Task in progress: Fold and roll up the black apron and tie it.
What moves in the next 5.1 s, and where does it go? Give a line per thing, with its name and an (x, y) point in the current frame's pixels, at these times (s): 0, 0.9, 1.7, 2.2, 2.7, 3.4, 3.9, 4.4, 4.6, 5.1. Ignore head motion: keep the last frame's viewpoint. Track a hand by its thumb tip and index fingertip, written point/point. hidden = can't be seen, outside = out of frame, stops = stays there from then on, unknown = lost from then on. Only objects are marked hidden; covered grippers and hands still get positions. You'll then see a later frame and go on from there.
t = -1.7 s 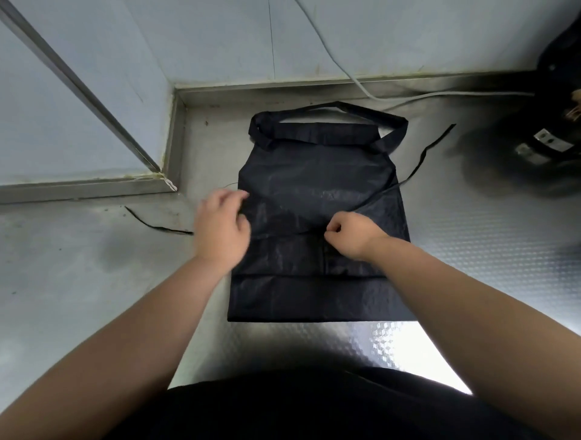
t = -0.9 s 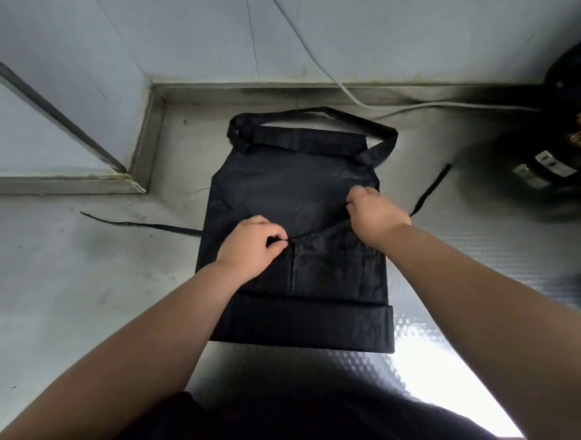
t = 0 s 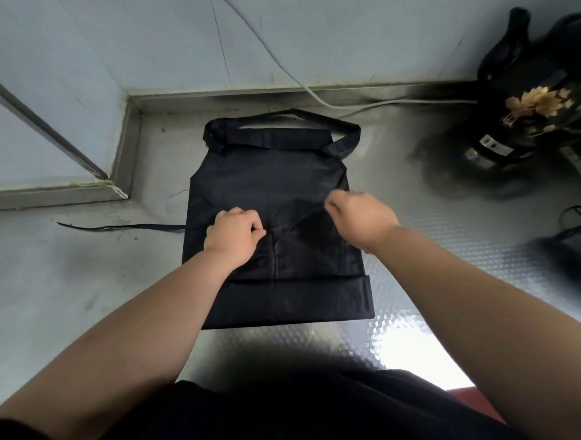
black apron: (275, 222) (271, 217) (268, 215) (270, 208) (271, 212) (276, 199) (277, 198) (279, 199) (273, 201) (280, 246)
left hand: (263, 225)/(259, 230) (224, 283)/(238, 280) (225, 275)/(217, 285) (218, 269)/(219, 261) (235, 299)/(233, 246) (208, 242)/(206, 231) (203, 227)/(187, 230) (249, 269)/(237, 223) (234, 251)/(232, 231) (222, 260)/(207, 264)
right hand: (331, 201)/(332, 206) (308, 270)/(293, 266) (298, 271)/(312, 267) (321, 245)/(325, 247) (335, 261)/(318, 247) (327, 251)/(331, 226) (344, 233)/(363, 229) (303, 254)/(311, 223) (310, 242)/(317, 237) (327, 248)/(336, 250)

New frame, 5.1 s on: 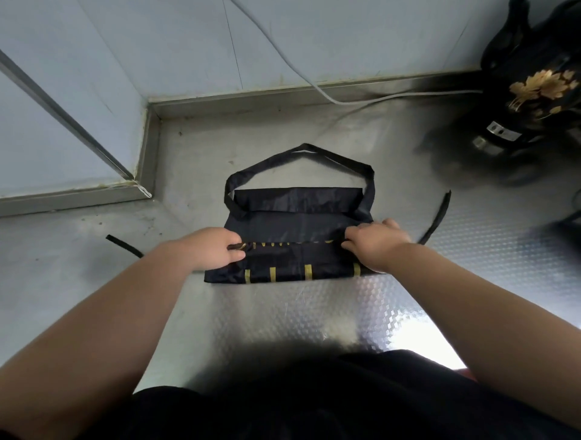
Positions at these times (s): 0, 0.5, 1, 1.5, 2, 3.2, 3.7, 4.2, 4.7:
black apron: (296, 236) (296, 237) (299, 238) (299, 230) (294, 224) (295, 227) (297, 228) (290, 226) (285, 226)
left hand: (242, 251)/(228, 255) (244, 238)/(231, 243) (278, 285)/(269, 236) (251, 251)/(252, 254) (254, 237)/(254, 207) (259, 227)/(261, 213) (271, 233)/(267, 229) (249, 228)/(234, 211) (237, 219)/(223, 231)
right hand: (342, 236)/(350, 239) (342, 245)/(347, 244) (322, 288)/(331, 244) (332, 262)/(349, 255) (339, 230)/(329, 205) (326, 225)/(312, 206) (320, 225)/(335, 220) (317, 216)/(315, 207) (296, 230)/(308, 213)

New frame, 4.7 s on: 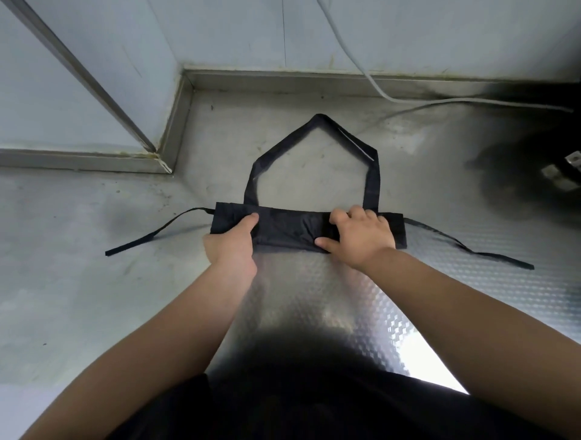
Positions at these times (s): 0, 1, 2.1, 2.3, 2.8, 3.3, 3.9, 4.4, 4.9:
black apron: (304, 230) (335, 230) (312, 227) (315, 231) (312, 229) (309, 228) (308, 228) (309, 228) (314, 229)
left hand: (255, 213)/(239, 223) (310, 236)/(299, 204) (321, 242)/(303, 214) (312, 239)/(309, 222) (309, 214)/(316, 221) (314, 219)/(325, 211) (304, 217)/(310, 222) (304, 218)/(312, 212) (300, 217)/(309, 218)
right hand: (315, 236)/(332, 218) (361, 226)/(395, 204) (312, 236)/(319, 211) (323, 230)/(318, 212) (308, 227)/(309, 222) (309, 220)/(306, 233) (298, 224)/(312, 232) (311, 218)/(301, 217) (330, 213)/(355, 223)

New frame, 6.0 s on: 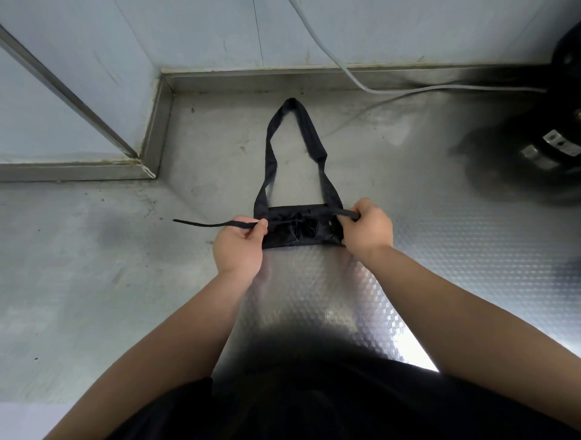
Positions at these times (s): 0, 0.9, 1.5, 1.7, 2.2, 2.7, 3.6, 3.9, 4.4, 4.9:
black apron: (300, 226) (297, 228) (292, 221) (289, 221) (291, 218) (291, 199) (301, 226) (293, 218) (295, 221) (286, 218)
left hand: (259, 217)/(266, 225) (260, 236)/(268, 223) (259, 230)/(259, 219) (258, 241)/(255, 219) (266, 238)/(258, 204) (252, 193)/(245, 210) (293, 220)/(280, 228) (280, 218)/(269, 229) (273, 214)/(283, 216) (276, 209)/(279, 208)
right hand: (343, 213)/(351, 220) (322, 248)/(324, 226) (324, 227)/(324, 209) (319, 248)/(320, 214) (321, 237)/(327, 222) (317, 186)/(330, 205) (301, 226)/(320, 235) (299, 217)/(322, 233) (301, 229)/(313, 236) (306, 233)/(289, 227)

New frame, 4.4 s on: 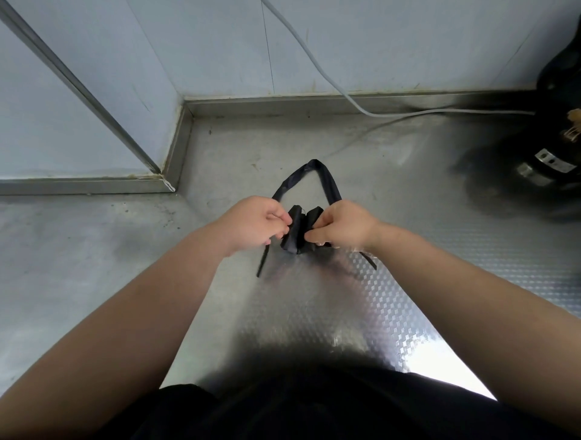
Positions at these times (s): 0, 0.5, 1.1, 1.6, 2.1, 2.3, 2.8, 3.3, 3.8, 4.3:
black apron: (301, 230) (294, 226) (294, 228) (296, 228) (295, 232) (296, 231) (296, 231) (293, 226) (292, 227) (293, 237)
left hand: (282, 223)/(291, 225) (285, 219)/(288, 217) (282, 213)/(293, 206) (289, 211)/(296, 214) (293, 216)/(301, 212) (295, 214)/(300, 208) (295, 224)/(300, 215) (269, 226)/(270, 221) (267, 215)/(272, 217) (289, 207)/(290, 218)
right hand: (307, 237)/(319, 243) (312, 241)/(297, 235) (290, 216)/(287, 221) (297, 211)/(304, 223) (289, 227)/(310, 231) (292, 218)/(312, 234) (298, 215)/(296, 220) (319, 208)/(318, 218) (313, 205)/(310, 222) (299, 219)/(301, 212)

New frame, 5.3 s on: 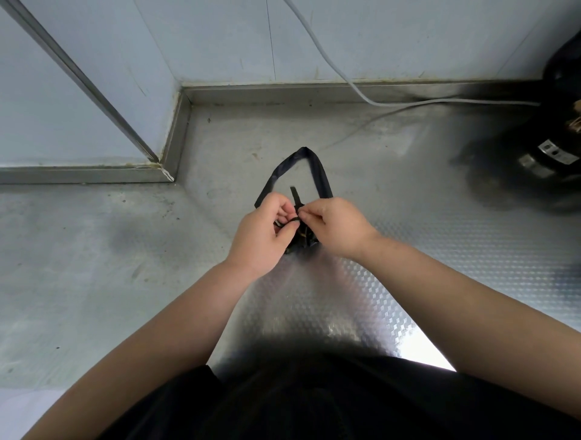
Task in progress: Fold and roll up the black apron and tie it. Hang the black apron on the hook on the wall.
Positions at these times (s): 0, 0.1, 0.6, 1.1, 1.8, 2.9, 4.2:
black apron: (300, 233) (298, 233) (299, 234) (299, 233) (269, 207) (181, 258) hidden
left hand: (296, 221)/(293, 213) (293, 219)/(291, 211) (292, 219)/(294, 215) (270, 222)/(275, 227) (271, 209)/(254, 192) (103, 140)/(89, 128) unknown
right hand: (300, 211)/(301, 224) (296, 215)/(299, 224) (298, 221)/(300, 223) (325, 217)/(314, 215) (299, 244)/(301, 192) (207, 96)/(207, 115) unknown

